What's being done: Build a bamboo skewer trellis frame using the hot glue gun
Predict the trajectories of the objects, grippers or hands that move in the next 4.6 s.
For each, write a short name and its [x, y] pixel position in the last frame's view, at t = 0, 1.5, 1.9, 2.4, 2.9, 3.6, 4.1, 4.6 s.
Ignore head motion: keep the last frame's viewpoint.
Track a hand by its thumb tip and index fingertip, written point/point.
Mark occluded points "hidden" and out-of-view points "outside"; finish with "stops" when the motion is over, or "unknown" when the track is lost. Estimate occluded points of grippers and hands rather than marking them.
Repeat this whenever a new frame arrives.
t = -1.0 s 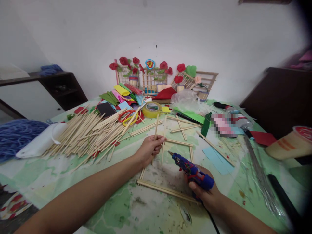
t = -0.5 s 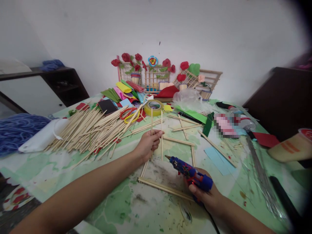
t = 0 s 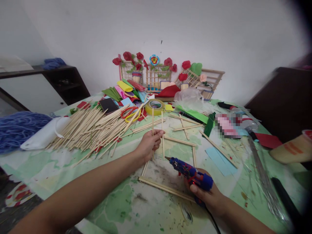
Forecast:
blue hot glue gun: [192, 174] [191, 173] [191, 174] [192, 174] [192, 174] [192, 173] [191, 172] [194, 168]
right hand: [190, 187]/[183, 180] [190, 187]/[188, 186] [190, 187]/[187, 185] [190, 187]/[187, 182] [191, 187]/[190, 186] [191, 185]/[188, 183] [190, 184]/[189, 185] [194, 180]/[187, 181]

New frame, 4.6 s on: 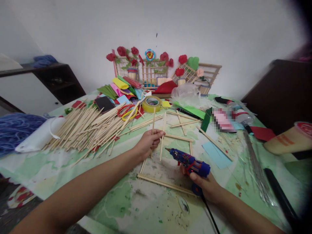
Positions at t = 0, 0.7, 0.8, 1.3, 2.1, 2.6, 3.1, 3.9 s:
blue hot glue gun: [190, 163] [224, 154] [222, 155] [210, 164] stops
bamboo skewer: [163, 136] [144, 115] [146, 116] [156, 122] [147, 116] [159, 138] [169, 145] [170, 144]
bamboo skewer: [153, 131] [134, 115] [136, 115] [146, 119] [137, 114] [167, 145] [167, 155] [169, 155]
left hand: [166, 133]/[164, 135] [146, 114]/[146, 115] [148, 115]/[148, 117] [157, 123]/[157, 126] [148, 117]/[147, 119] [163, 137]/[164, 139] [163, 144]/[164, 144] [164, 143]/[166, 144]
right hand: [189, 174]/[184, 175] [224, 161]/[231, 163] [222, 163]/[228, 164] [214, 175]/[214, 162] [193, 189]/[187, 193] [190, 189]/[186, 194] [187, 184]/[185, 191] [185, 184]/[184, 190]

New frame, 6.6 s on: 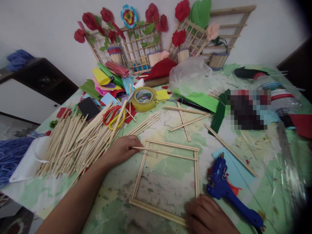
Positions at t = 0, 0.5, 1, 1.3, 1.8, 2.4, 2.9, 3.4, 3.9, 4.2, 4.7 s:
bamboo skewer: [136, 148] [137, 146] [136, 149] [136, 150] [160, 160] [199, 173] [197, 169] [199, 172] [199, 169] [201, 171] [183, 152]
left hand: [141, 148]/[143, 150] [139, 144]/[144, 145] [139, 148]/[143, 149] [139, 148]/[144, 150] [159, 152]/[161, 149] [186, 164]/[185, 165] [184, 161]/[183, 164] [184, 160]/[183, 164] [184, 158]/[183, 163] [184, 159]/[183, 163] [175, 146]/[175, 144]

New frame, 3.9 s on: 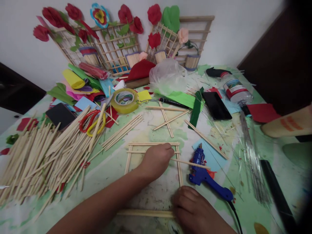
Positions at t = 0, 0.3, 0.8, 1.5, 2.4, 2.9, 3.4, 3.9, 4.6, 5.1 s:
blue hot glue gun: [201, 174] [201, 174] [201, 174] [201, 174] [201, 174] [201, 174] [201, 174] [201, 174] [201, 171] [223, 185]
bamboo skewer: [182, 162] [184, 163] [166, 149] [120, 140] [124, 144] [128, 145] [127, 145] [123, 143] [114, 139] [145, 185]
left hand: [168, 154]/[168, 159] [169, 155]/[168, 158] [158, 143]/[158, 142] [130, 146]/[128, 147] [130, 156]/[124, 154] [131, 157]/[125, 154] [132, 157]/[126, 154] [128, 149]/[126, 150] [119, 139]/[120, 144] [153, 177]/[159, 179]
right hand: [175, 212]/[175, 220] [174, 215]/[175, 220] [173, 216]/[172, 219] [177, 216]/[173, 224] [177, 222]/[177, 229] [176, 222]/[176, 228] [176, 221]/[175, 228] [177, 226]/[172, 225] [200, 183]/[206, 174] [215, 198]/[209, 185]

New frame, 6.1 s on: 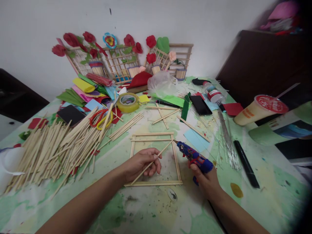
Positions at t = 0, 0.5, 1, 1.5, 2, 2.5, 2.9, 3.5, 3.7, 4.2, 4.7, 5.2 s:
blue hot glue gun: [195, 158] [194, 159] [197, 158] [195, 159] [186, 177] [178, 182] [176, 181] [175, 181] [175, 180] [176, 180] [176, 180] [175, 183]
bamboo skewer: [153, 162] [152, 162] [152, 162] [152, 162] [143, 141] [143, 142] [144, 142] [144, 142] [144, 142] [146, 143] [147, 144] [145, 142]
left hand: [159, 156]/[160, 158] [159, 156]/[159, 158] [158, 157]/[159, 159] [158, 157]/[159, 159] [144, 136]/[145, 137] [143, 136]/[144, 136] [144, 137]/[144, 137] [144, 137]/[145, 137] [144, 137]/[144, 137] [148, 139]/[147, 139] [149, 140]/[149, 140] [146, 138]/[145, 137]
right hand: [190, 163]/[189, 165] [188, 164]/[188, 165] [191, 163]/[191, 168] [189, 165]/[188, 165] [188, 194]/[181, 180] [181, 201]/[178, 189] [179, 198]/[180, 190] [178, 197]/[177, 188] [178, 196]/[177, 188] [178, 196]/[178, 188] [177, 195]/[179, 189] [177, 200]/[179, 192]

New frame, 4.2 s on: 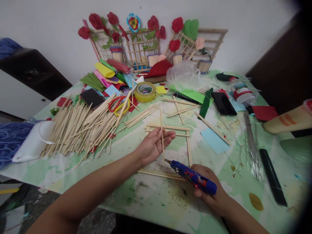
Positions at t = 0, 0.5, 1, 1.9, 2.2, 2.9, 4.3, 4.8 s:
blue hot glue gun: [193, 177] [194, 178] [192, 180] [218, 151] [219, 153] [221, 159] [220, 159] [218, 160]
bamboo skewer: [162, 135] [164, 136] [161, 134] [162, 138] [166, 140] [169, 140] stops
left hand: [165, 132]/[164, 131] [166, 133]/[166, 133] [163, 130]/[163, 129] [165, 138]/[165, 138] [168, 139]/[168, 139] [171, 140]/[170, 141] [168, 143]/[169, 144] [168, 142]/[170, 143]
right hand: [196, 194]/[193, 185] [195, 194]/[194, 187] [195, 198]/[193, 189] [213, 157]/[220, 160] [213, 158]/[219, 161] [212, 162]/[216, 158] [211, 163]/[214, 159] [209, 166]/[213, 160]

